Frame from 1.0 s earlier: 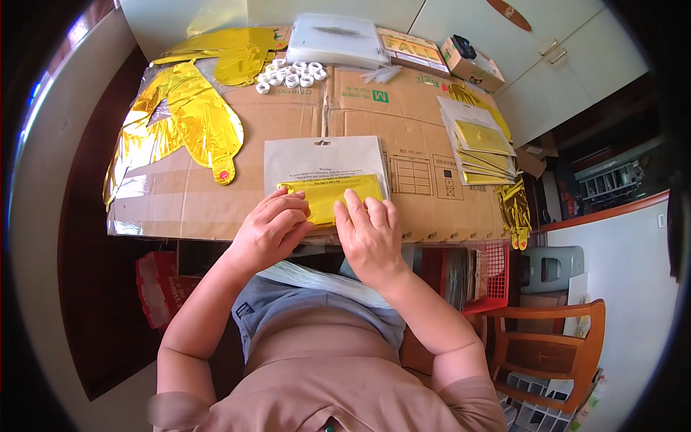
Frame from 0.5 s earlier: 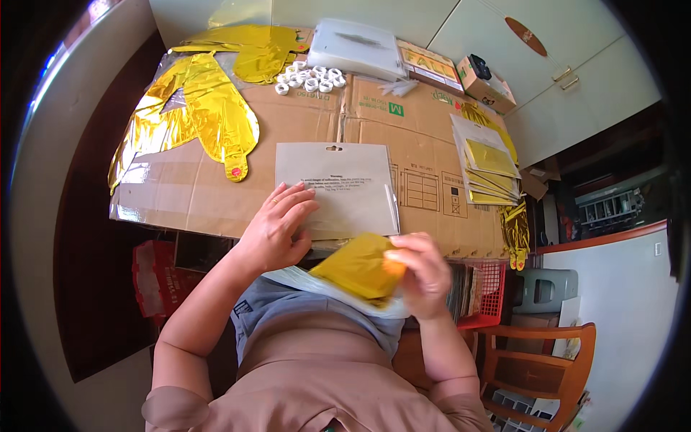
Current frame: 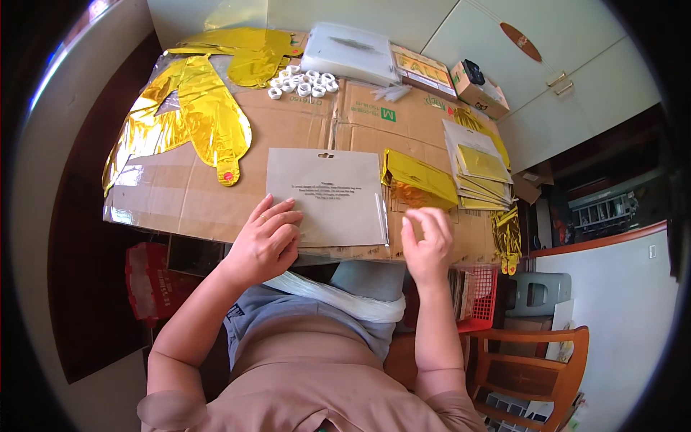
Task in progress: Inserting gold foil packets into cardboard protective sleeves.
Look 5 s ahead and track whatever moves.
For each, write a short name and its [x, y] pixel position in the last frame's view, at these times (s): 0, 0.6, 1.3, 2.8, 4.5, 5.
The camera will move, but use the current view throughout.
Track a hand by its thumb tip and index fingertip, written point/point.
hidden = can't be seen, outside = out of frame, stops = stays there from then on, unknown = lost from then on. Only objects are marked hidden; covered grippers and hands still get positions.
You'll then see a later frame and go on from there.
white packaging sleeve with warning text: [326, 197] [322, 202] [319, 194] [321, 188] [321, 191] [298, 193]
thin white plastic straw: [380, 216] [380, 211] [378, 191] [414, 138] [432, 119] [432, 119]
left hand: [291, 238]/[292, 235] [295, 241]/[298, 237] [299, 245]/[305, 238] [305, 248]/[308, 242] [304, 251]/[307, 243] [272, 241]/[271, 233]
right hand: [405, 222]/[410, 212] [369, 242]/[379, 228] [374, 225]/[385, 206] [425, 148]/[428, 148] [485, 258]/[466, 193] [425, 197]/[423, 183]

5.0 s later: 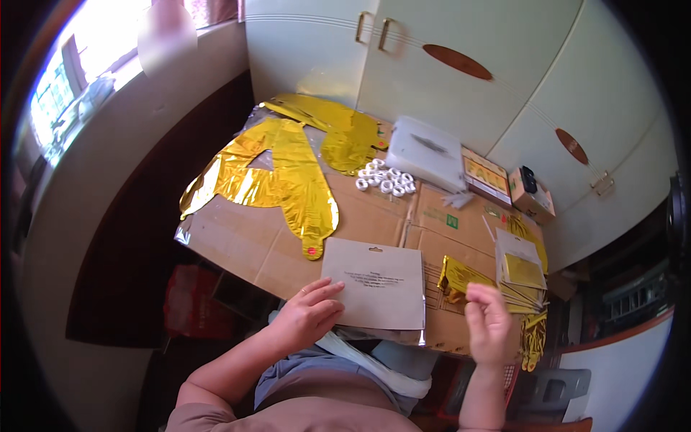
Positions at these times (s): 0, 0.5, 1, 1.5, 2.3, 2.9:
folded gold foil balloon: [462, 280] [462, 280] [462, 280] [467, 280] [452, 301] [442, 278]
white packaging sleeve with warning text: [374, 284] [326, 245] [283, 216] [295, 221] stops
left hand: [338, 314]/[339, 308] [280, 274]/[281, 268] [239, 250]/[242, 245] [277, 265]/[289, 250] [425, 289]/[440, 282] [423, 259]/[429, 261]
right hand: [471, 305]/[472, 293] [429, 274]/[431, 268] [471, 296]/[475, 292] [478, 300]/[480, 286] [473, 320]/[472, 290] [464, 281]/[461, 270]

